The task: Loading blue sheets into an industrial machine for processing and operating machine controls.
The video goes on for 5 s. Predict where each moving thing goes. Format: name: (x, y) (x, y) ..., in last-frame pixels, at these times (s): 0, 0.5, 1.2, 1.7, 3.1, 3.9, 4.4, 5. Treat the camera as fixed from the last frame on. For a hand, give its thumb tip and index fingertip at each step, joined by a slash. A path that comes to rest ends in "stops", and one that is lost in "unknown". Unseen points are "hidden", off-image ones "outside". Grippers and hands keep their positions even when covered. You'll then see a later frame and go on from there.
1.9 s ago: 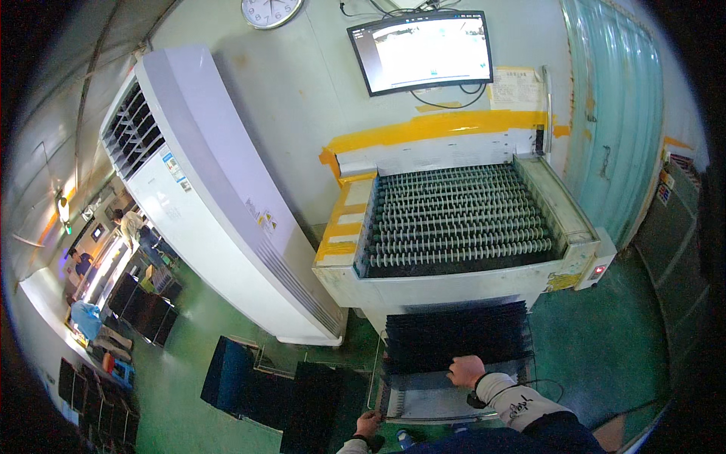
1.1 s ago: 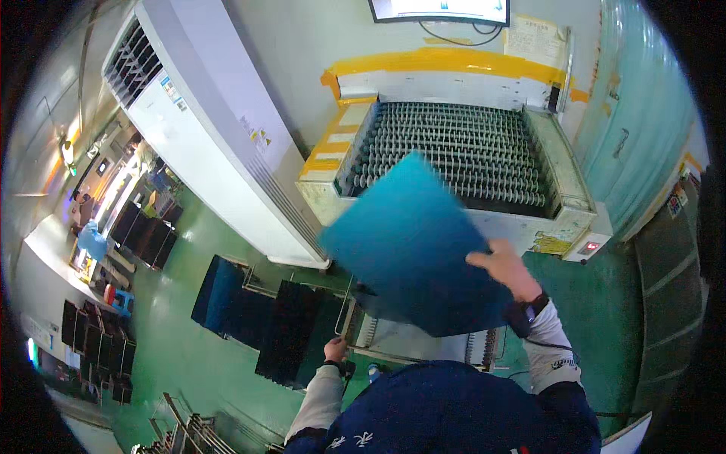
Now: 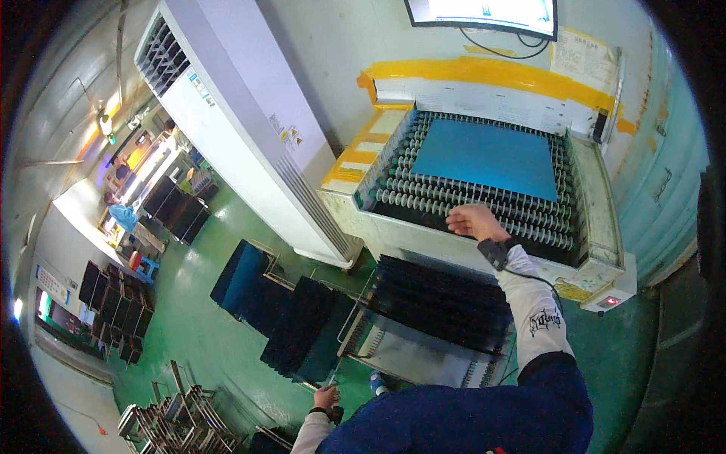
blue rectangular sheet: (429, 323) (429, 323) (403, 337) (416, 339) (487, 232) (484, 190) (488, 164) (488, 164)
left hand: (334, 387)/(334, 386) (349, 380)/(351, 380) (351, 367)/(353, 369) (353, 353)/(353, 361) (353, 352)/(351, 358) (349, 350)/(349, 357) (350, 358)/(347, 360) (355, 367)/(357, 372)
right hand: (459, 208)/(453, 214) (419, 345)/(419, 331) (420, 344)/(419, 332) (431, 341)/(435, 336) (495, 277)/(490, 285) (479, 228)/(472, 231) (439, 346)/(442, 334) (438, 338)/(440, 336)

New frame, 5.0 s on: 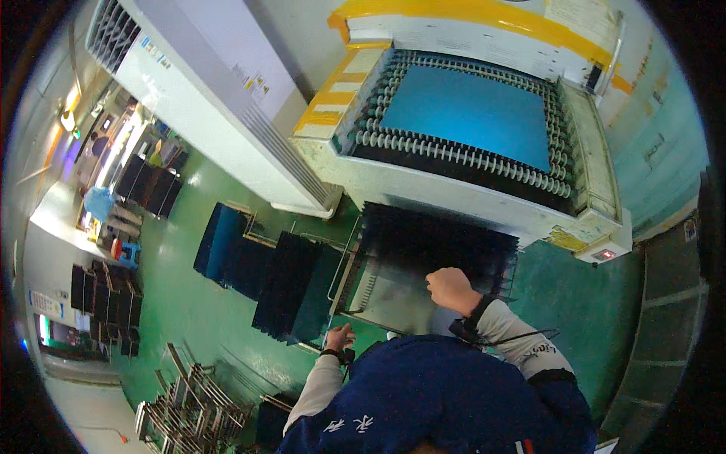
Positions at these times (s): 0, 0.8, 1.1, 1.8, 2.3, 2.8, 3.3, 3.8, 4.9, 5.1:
blue rectangular sheet: (429, 278) (459, 207) (475, 208) (514, 193) (527, 172) (536, 158) (558, 164) (607, 165) stops
left hand: (349, 324)/(351, 329) (377, 312)/(378, 317) (414, 298)/(424, 284) (418, 225)/(427, 229) (416, 216)/(422, 219) (424, 203)/(428, 205) (419, 197)/(426, 201) (410, 254)/(406, 252) (437, 275)/(425, 254) (436, 277)/(426, 255)
right hand: (433, 290)/(436, 288) (462, 272)/(458, 262) (446, 275)/(434, 278) (586, 276)/(579, 276) (589, 267)/(582, 267) stops

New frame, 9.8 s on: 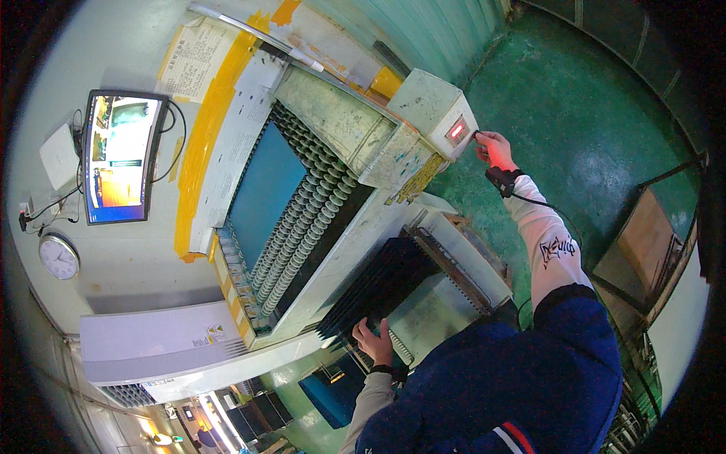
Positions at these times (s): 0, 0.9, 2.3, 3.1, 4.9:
left hand: (384, 322)/(364, 320) (384, 322)/(364, 320) (384, 322)/(365, 321) (386, 323)/(366, 321) (447, 401)/(454, 399)
right hand: (479, 134)/(481, 135) (478, 134)/(481, 136) (478, 135)/(481, 135) (465, 179)/(466, 179) (352, 310)/(343, 296)

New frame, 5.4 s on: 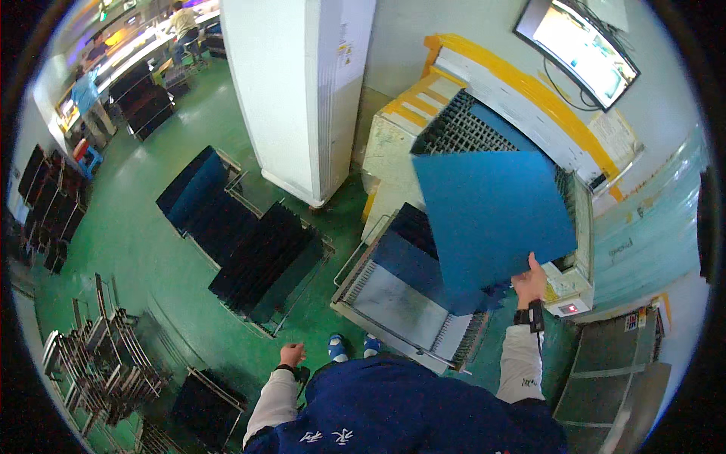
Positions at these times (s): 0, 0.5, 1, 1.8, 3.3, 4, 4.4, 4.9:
blue rectangular sheet: (493, 216) (504, 184) (513, 147) stops
blue rectangular sheet: (417, 272) (417, 272) (417, 272) (410, 271) (423, 265) (461, 233) (489, 217) (483, 219)
left hand: (302, 344)/(302, 348) (288, 351)/(288, 355) (296, 348)/(296, 350) (305, 364)/(304, 366) (281, 367)/(286, 371) (286, 348)/(289, 353) (290, 336)/(292, 340) (286, 341)/(287, 344)
right hand: (532, 248)/(527, 250) (513, 211)/(504, 211) (487, 228)/(479, 232) (437, 273)/(440, 261) (438, 271)/(442, 263) (508, 233)/(523, 224) (516, 266)/(513, 258) (496, 266)/(493, 273)

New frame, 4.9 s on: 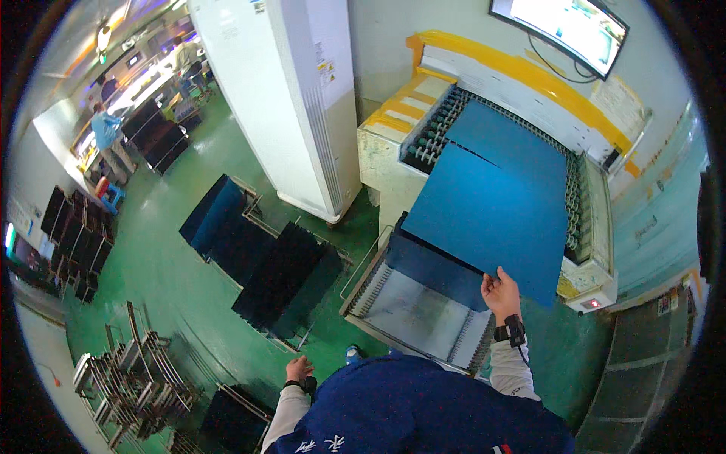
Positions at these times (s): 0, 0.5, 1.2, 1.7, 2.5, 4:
blue rectangular sheet: (490, 218) (487, 216) (496, 206) (507, 176) (499, 197) (501, 189)
right hand: (501, 268)/(498, 275) (496, 265)/(493, 272) (504, 249)/(501, 255) (515, 231)/(511, 235) (507, 238)/(505, 243) (511, 228)/(509, 233)

